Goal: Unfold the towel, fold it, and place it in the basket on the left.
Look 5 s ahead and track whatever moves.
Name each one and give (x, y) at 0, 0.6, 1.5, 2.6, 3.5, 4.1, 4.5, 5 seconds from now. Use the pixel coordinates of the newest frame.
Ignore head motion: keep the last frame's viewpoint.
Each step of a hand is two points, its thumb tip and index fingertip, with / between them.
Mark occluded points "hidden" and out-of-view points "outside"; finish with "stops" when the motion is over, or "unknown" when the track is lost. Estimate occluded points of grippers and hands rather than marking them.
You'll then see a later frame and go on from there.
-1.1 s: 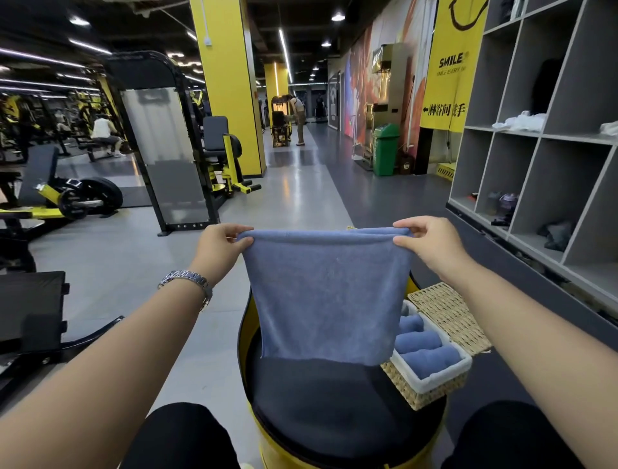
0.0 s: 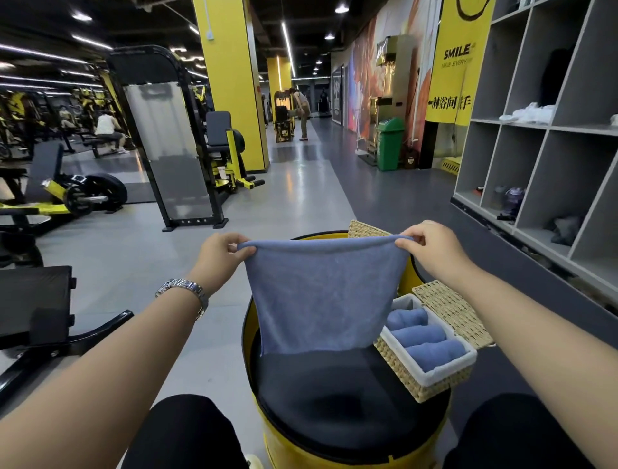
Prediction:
blue towel: (324, 294) (332, 344) (318, 348) (314, 371) (332, 356) (348, 359) (336, 373) (337, 381)
left hand: (252, 248)/(253, 250) (239, 297)/(233, 299) (268, 313)/(267, 313) (265, 380)/(258, 383) (315, 343)/(313, 336) (356, 391)/(361, 369) (328, 355)/(319, 365) (314, 376)/(310, 364)
right hand: (400, 239)/(397, 244) (419, 276)/(414, 276) (371, 307)/(369, 304) (343, 365)/(333, 365) (327, 326)/(329, 325) (361, 351)/(352, 344) (342, 367)/(359, 374) (356, 378)/(352, 356)

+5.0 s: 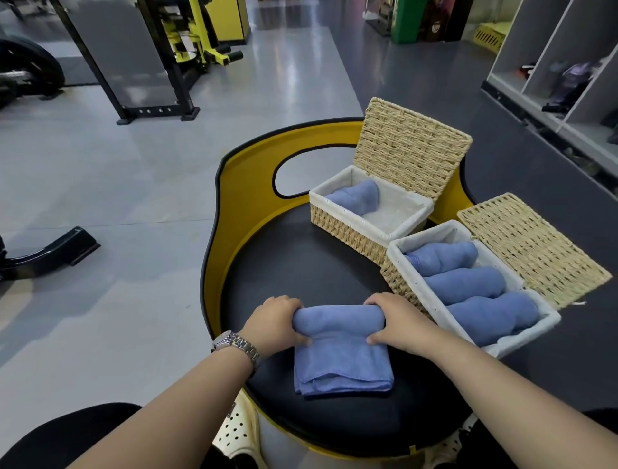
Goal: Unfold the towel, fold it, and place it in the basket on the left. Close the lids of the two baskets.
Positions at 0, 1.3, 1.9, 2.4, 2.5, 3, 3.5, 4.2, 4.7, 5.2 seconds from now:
blue towel: (341, 346) (349, 352) (385, 182) (374, 201) (374, 202) (376, 217) (379, 203) (379, 203) hidden hidden
woven wicker basket lid: (411, 149) (411, 149) (411, 149) (411, 149) (411, 149) (411, 149) (411, 141) (377, 184) (367, 200) (367, 200)
left hand: (309, 339)/(302, 321) (327, 369)/(331, 332) (366, 197)/(370, 174) (360, 210)/(356, 195) (365, 211)/(359, 199) (363, 224)/(352, 210) (361, 236)/(378, 227) (361, 251)/(381, 226) (378, 280)/(402, 259) (400, 307)/(425, 268)
right hand: (368, 341)/(363, 309) (379, 361)/(366, 340) (411, 191)/(402, 174) (396, 195)/(389, 192) (394, 200)/(387, 196) (388, 206)/(384, 206) (426, 168)/(425, 172) (412, 215)/(407, 211) (482, 235)/(473, 237) (586, 272)/(611, 262)

